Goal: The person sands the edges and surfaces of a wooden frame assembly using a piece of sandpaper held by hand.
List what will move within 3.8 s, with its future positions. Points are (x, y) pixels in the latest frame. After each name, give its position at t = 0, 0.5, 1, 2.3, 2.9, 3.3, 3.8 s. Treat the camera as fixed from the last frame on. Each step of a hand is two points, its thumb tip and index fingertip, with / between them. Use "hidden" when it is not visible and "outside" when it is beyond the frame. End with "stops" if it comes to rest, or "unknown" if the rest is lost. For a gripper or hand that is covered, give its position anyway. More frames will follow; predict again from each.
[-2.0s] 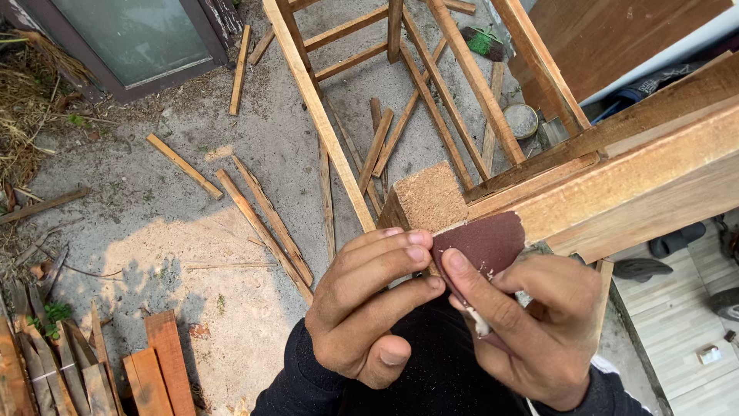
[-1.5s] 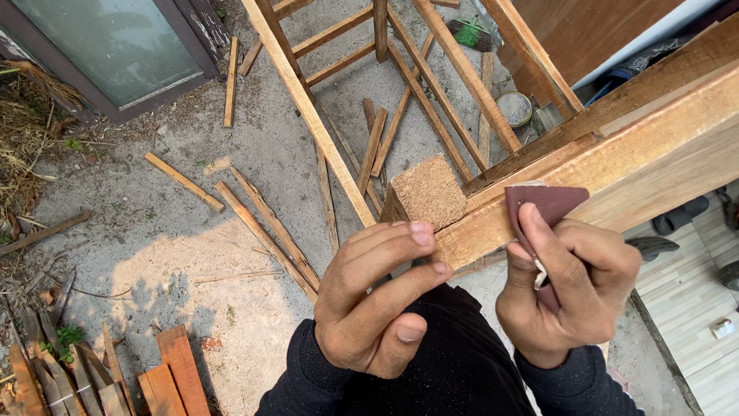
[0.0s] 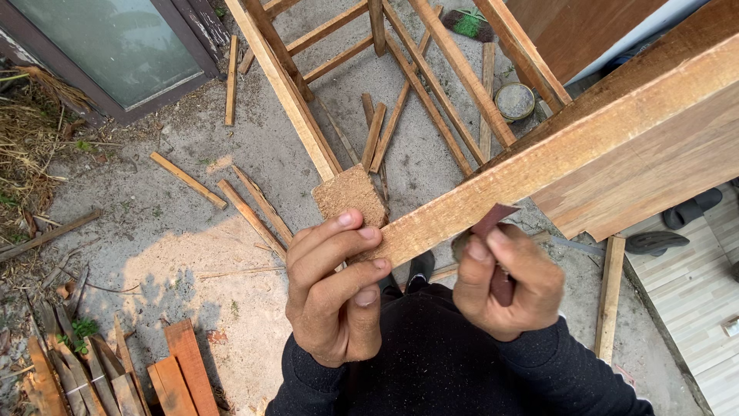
maroon piece of sandpaper: (497, 237) (430, 249) (446, 248) (475, 257) (518, 219) (534, 177) (512, 200)
left hand: (374, 278)/(379, 265) (408, 282)/(414, 266) (413, 267)/(408, 265) (414, 286)/(428, 258) (419, 262)/(422, 244) (467, 275)/(450, 206) (445, 224)/(432, 187)
right hand: (471, 249)/(487, 235) (409, 264)/(417, 252) (431, 253)/(450, 247) (472, 260)/(487, 252) (497, 216)/(523, 210) (515, 181)/(549, 177) (476, 201)/(504, 183)

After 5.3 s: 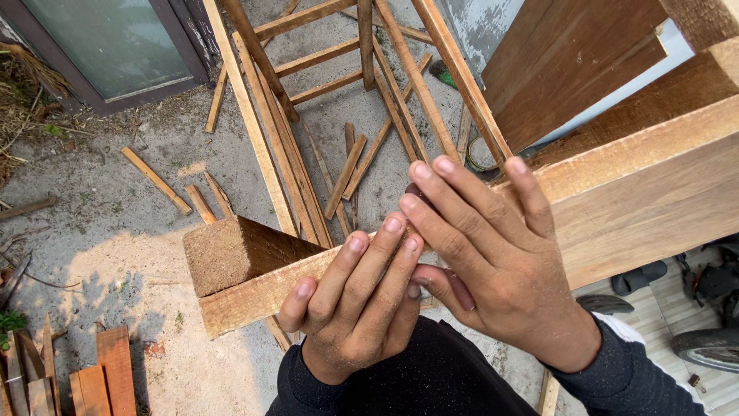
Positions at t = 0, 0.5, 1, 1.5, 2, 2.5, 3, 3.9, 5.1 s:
maroon piece of sandpaper: (418, 194) (511, 175) (530, 162) (588, 157) (616, 138) (636, 122) (673, 109) (660, 115) outside
left hand: (417, 278)/(414, 242) (409, 274)/(413, 238) (417, 298)/(398, 242) (534, 269)/(499, 194) (566, 243)/(534, 177) (575, 221)/(553, 165) (569, 207)/(558, 168) (570, 226)/(539, 180) (690, 142)/(688, 97)
right hand: (405, 267)/(403, 202) (457, 249)/(452, 183) (484, 231)/(473, 185) (620, 179)/(586, 136) (575, 218)/(554, 169) (653, 137)/(628, 108) (622, 177)/(606, 131) (630, 170)/(617, 143) outside/(730, 38)

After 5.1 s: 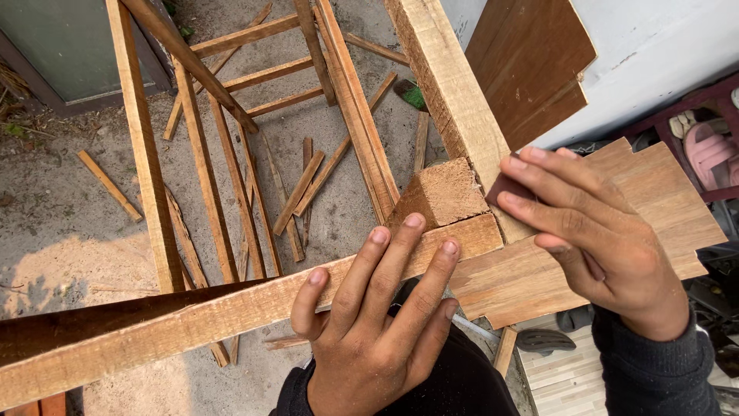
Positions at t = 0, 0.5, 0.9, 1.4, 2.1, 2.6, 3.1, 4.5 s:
maroon piece of sandpaper: (510, 188) (520, 184) (534, 130) (524, 96) (538, 124) (539, 108) (524, 137) (534, 94)
left hand: (454, 302)/(448, 256) (449, 282)/(449, 253) (531, 254)/(502, 225) (558, 205)/(535, 188) (562, 197)/(538, 201) (576, 169)/(549, 194) (592, 168)/(543, 179) (603, 170)/(553, 190)
right hand: (523, 238)/(501, 198) (521, 228)/(494, 201) (555, 182)/(521, 161) (545, 144)/(513, 124) (576, 168)/(535, 160) (574, 144)/(536, 136) (568, 177)/(549, 185) (583, 103)/(542, 97)

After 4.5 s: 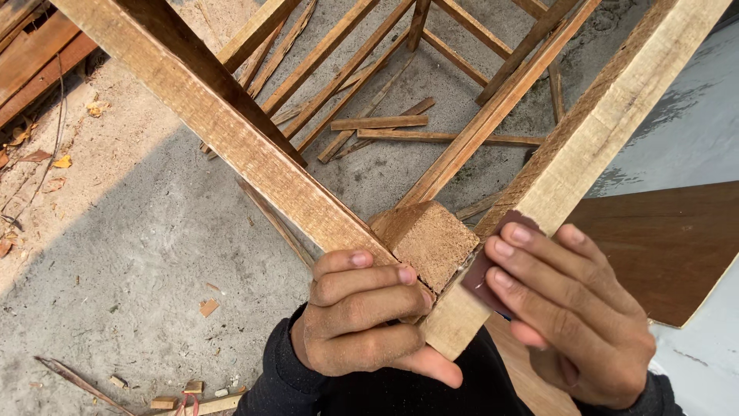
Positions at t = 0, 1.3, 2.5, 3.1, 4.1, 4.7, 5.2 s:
maroon piece of sandpaper: (499, 268) (490, 233) (536, 145) (520, 120) (551, 69) (562, 57) (529, 97)
left hand: (460, 387)/(405, 343) (479, 375)/(452, 311) (527, 286)/(491, 233) (598, 219)/(505, 167) (574, 159)/(528, 131) (578, 185)/(525, 152) (585, 212)/(538, 164)
right hand: (513, 326)/(502, 278) (499, 300)/(490, 258) (554, 172)/(538, 152) (542, 169)/(520, 149) (576, 109)/(557, 82) (594, 81)/(576, 59) (561, 133)/(541, 107)

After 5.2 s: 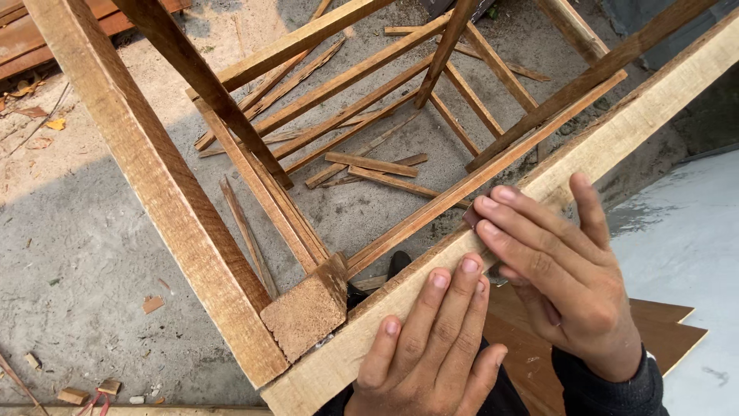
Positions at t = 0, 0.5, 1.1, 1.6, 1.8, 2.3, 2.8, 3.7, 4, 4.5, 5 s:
maroon piece of sandpaper: (477, 217) (469, 223) (531, 183) (507, 188) (495, 196) (535, 182) (544, 174) (561, 137) (535, 165) (610, 123) (553, 178)
left hand: (500, 347)/(471, 281) (487, 334)/(458, 276) (481, 280)/(463, 258) (496, 260)/(463, 235) (524, 254)/(480, 223) (538, 252)/(502, 216) (529, 250)/(504, 221) (504, 265)/(477, 230) (545, 285)/(489, 234) (583, 260)/(535, 204) (578, 264)/(546, 205)
right hand: (497, 263)/(484, 232) (486, 277)/(468, 250) (557, 230)/(533, 204) (535, 237)/(513, 208) (533, 244)/(506, 217) (576, 233)/(546, 209) (579, 212)/(553, 188) (586, 170)/(570, 141) (554, 206)/(538, 173) (624, 155)/(613, 123) (565, 230)/(555, 190)

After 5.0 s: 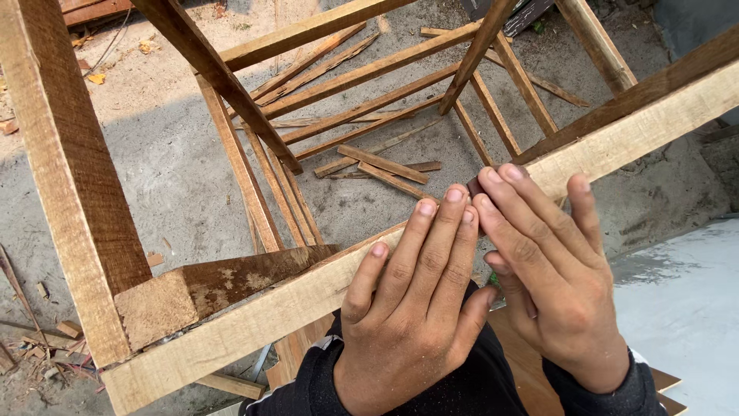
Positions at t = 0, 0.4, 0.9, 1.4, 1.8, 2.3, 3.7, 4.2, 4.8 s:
maroon piece of sandpaper: (480, 186) (502, 173) (575, 125) (586, 113) (565, 110) (527, 121) hidden hidden hidden
left hand: (496, 286)/(469, 216) (515, 259)/(480, 202) (579, 222)/(525, 175) (572, 179)/(549, 129) (574, 189)/(546, 137) (535, 223)/(511, 170) (401, 259)/(344, 205) (293, 341)/(253, 259) (225, 347)/(251, 271)
right hand: (485, 246)/(478, 200) (512, 239)/(501, 192) (604, 166)/(579, 131) (601, 167)/(585, 111) (588, 160)/(568, 110) (550, 178)/(532, 130) (445, 250)/(415, 201) (390, 320)/(361, 257) (373, 308)/(359, 267)

